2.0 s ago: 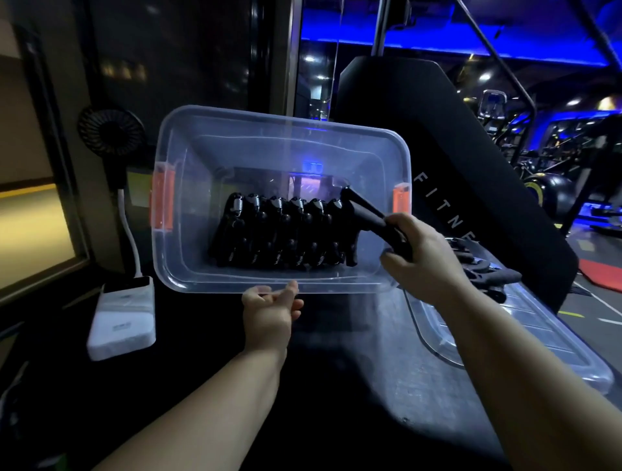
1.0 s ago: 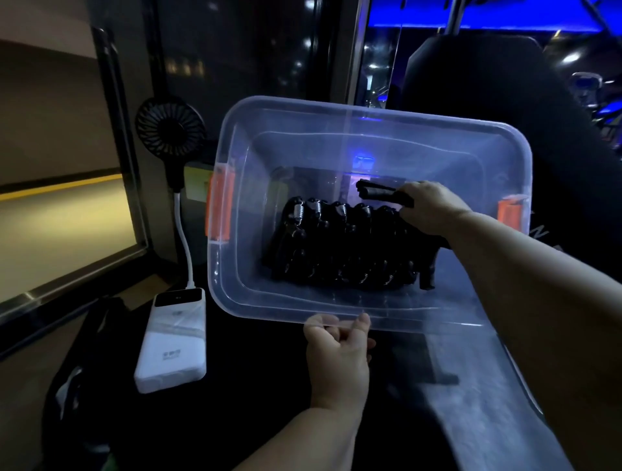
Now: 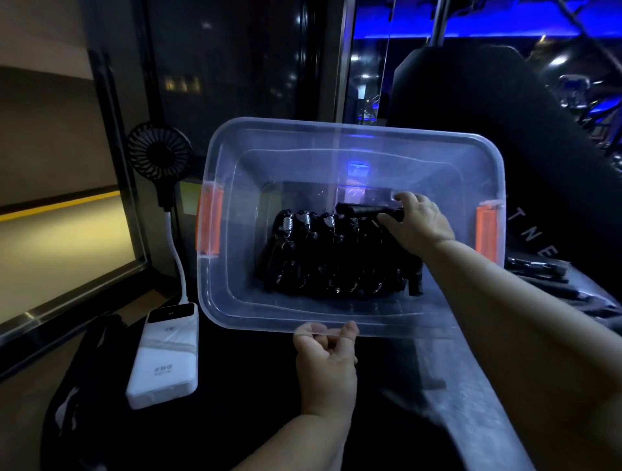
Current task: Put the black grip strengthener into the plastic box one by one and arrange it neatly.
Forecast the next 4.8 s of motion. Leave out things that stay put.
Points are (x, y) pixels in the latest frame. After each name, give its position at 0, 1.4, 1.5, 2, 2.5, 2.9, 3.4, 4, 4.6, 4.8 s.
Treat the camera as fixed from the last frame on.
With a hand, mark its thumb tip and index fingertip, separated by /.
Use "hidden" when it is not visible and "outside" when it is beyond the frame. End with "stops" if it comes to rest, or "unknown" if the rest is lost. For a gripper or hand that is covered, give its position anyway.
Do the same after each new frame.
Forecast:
black grip strengthener: hidden (561, 328) (563, 330) (556, 336) (549, 335) (539, 328) (528, 345) (517, 351) (520, 363) (516, 341)
right hand: (381, 213)/(397, 197) (554, 326)/(556, 314) (569, 336)/(553, 314) (514, 335)/(520, 322) (515, 337)/(517, 325) (531, 327)/(527, 319) (521, 317)/(531, 309) (492, 329)/(528, 333) (496, 379)/(514, 336) (490, 362)/(523, 322)

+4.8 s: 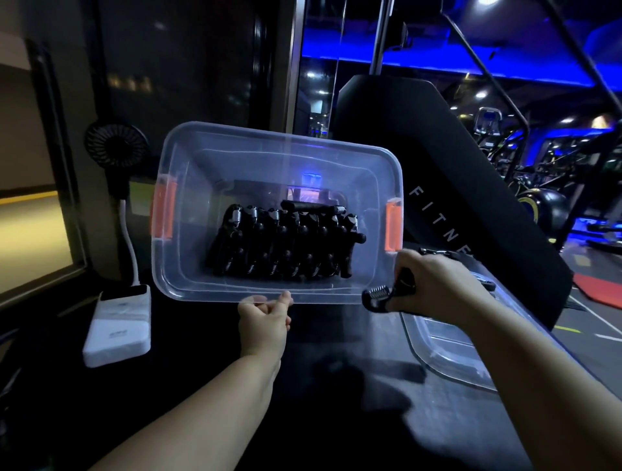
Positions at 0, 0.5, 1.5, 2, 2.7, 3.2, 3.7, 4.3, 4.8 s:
black grip strengthener: (397, 290) (306, 210) (242, 198) (237, 197) (239, 199) (239, 200) stops
left hand: (284, 287)/(268, 292) (286, 290)/(269, 294) (274, 288)/(270, 291) (270, 294)/(247, 291) (259, 290)/(250, 295) stops
right hand: (380, 307)/(401, 277) (303, 223)/(310, 205) (234, 203)/(224, 183) (227, 203)/(221, 186) (227, 205)/(239, 193) (226, 203)/(242, 192) (230, 203)/(246, 191) (233, 201)/(251, 198) (218, 194)/(234, 197)

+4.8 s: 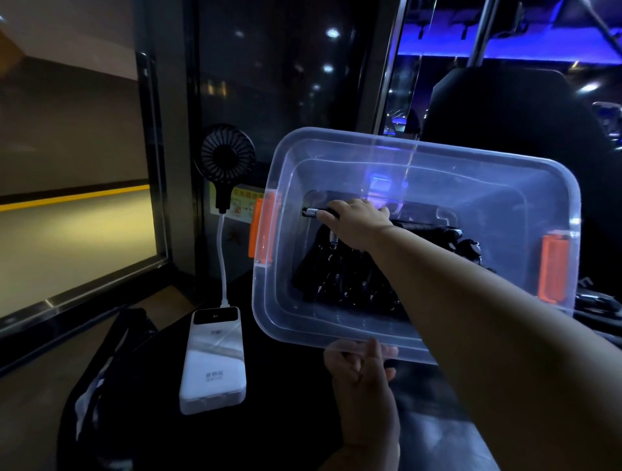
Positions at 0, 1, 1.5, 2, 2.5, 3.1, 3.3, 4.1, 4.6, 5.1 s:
black grip strengthener: (332, 214) (311, 238) (310, 236) (309, 240) (307, 250) stops
right hand: (318, 210)/(329, 212) (302, 264)/(305, 234) (300, 261)/(321, 193) (299, 264)/(311, 200) (301, 263)/(309, 209) (308, 254)/(315, 205) (312, 252)/(315, 207) (319, 257)/(330, 206) (392, 279)/(401, 240) (477, 315)/(479, 296)

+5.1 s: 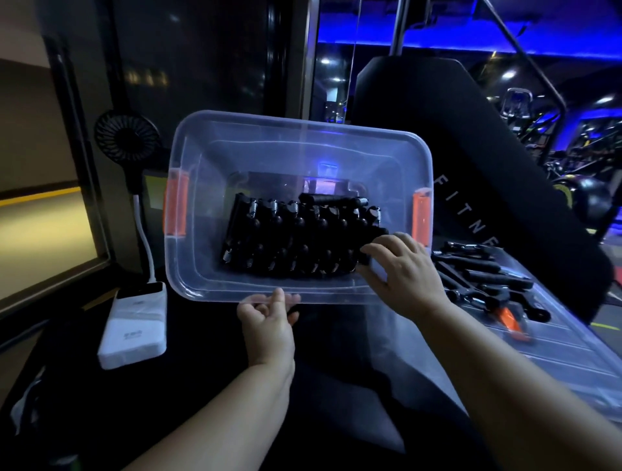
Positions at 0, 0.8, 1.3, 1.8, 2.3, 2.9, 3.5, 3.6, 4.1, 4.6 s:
black grip strengthener: (465, 288) (462, 283) (459, 287) (463, 269) (471, 277) (369, 219) (279, 186) (270, 184) (255, 192) (255, 193)
left hand: (274, 288)/(269, 294) (275, 288)/(269, 292) (275, 287)/(269, 290) (274, 289)/(269, 293) (275, 289)/(268, 293) (279, 291)/(274, 295) (276, 282)/(288, 295) (272, 278)/(285, 292) (267, 278)/(279, 292) (268, 279)/(276, 288)
right hand: (362, 261)/(368, 248) (447, 281)/(461, 276) (431, 291)/(452, 292) (453, 272)/(464, 287) (466, 266)/(466, 280) (380, 232)/(375, 216) (279, 214)/(285, 191) (269, 212)/(278, 186) (249, 200)/(263, 192) (251, 192)/(269, 171)

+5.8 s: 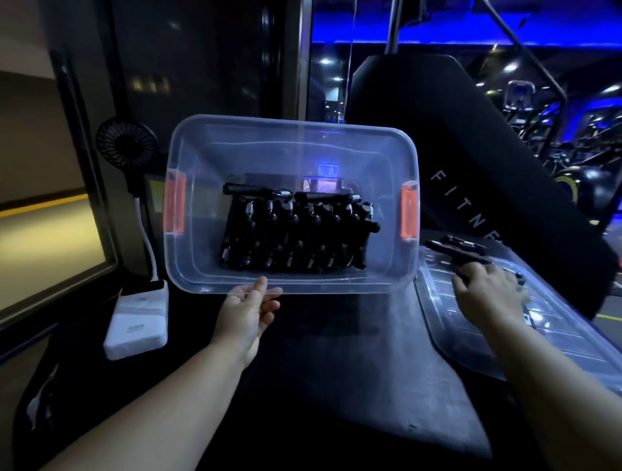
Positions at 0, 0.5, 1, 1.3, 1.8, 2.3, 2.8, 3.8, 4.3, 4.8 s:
black grip strengthener: (496, 296) (488, 310) (481, 317) (484, 317) (490, 314) (488, 295) (431, 309) (352, 204) (320, 185) (320, 189)
right hand: (457, 274)/(466, 271) (455, 284)/(476, 298) (463, 294)/(471, 291) (453, 294)/(479, 301) (496, 282)/(504, 293) (512, 265)/(520, 276) (423, 291)/(439, 289) (345, 214)/(348, 197) (326, 187)/(329, 181) (324, 179)/(334, 183)

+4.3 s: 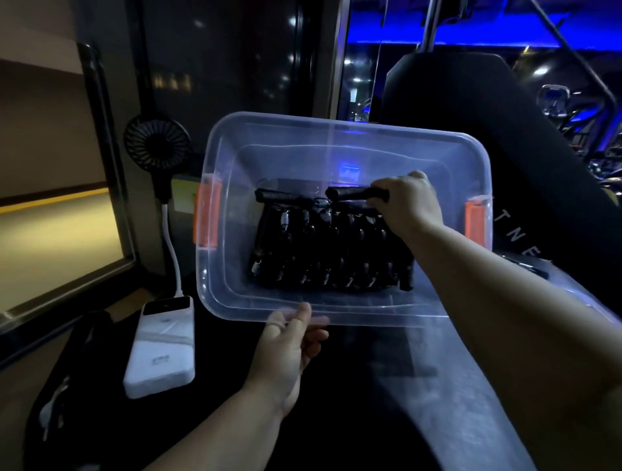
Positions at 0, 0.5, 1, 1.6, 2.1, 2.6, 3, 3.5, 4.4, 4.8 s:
black grip strengthener: (520, 284) (520, 284) (520, 284) (520, 284) (520, 284) (520, 284) (520, 284) (510, 289) (502, 302) (511, 330)
clear plastic box lid: (578, 359) (578, 359) (578, 359) (581, 362) (586, 365) (603, 398) (617, 405) outside stops
right hand: (371, 198)/(373, 191) (365, 188)/(373, 192) (399, 195)/(407, 186) (475, 325)/(493, 326) (476, 336)/(497, 332) (474, 360)/(499, 353) (488, 334)/(507, 344) (506, 296)/(522, 288) (503, 299)/(528, 292) (499, 317)/(531, 343)

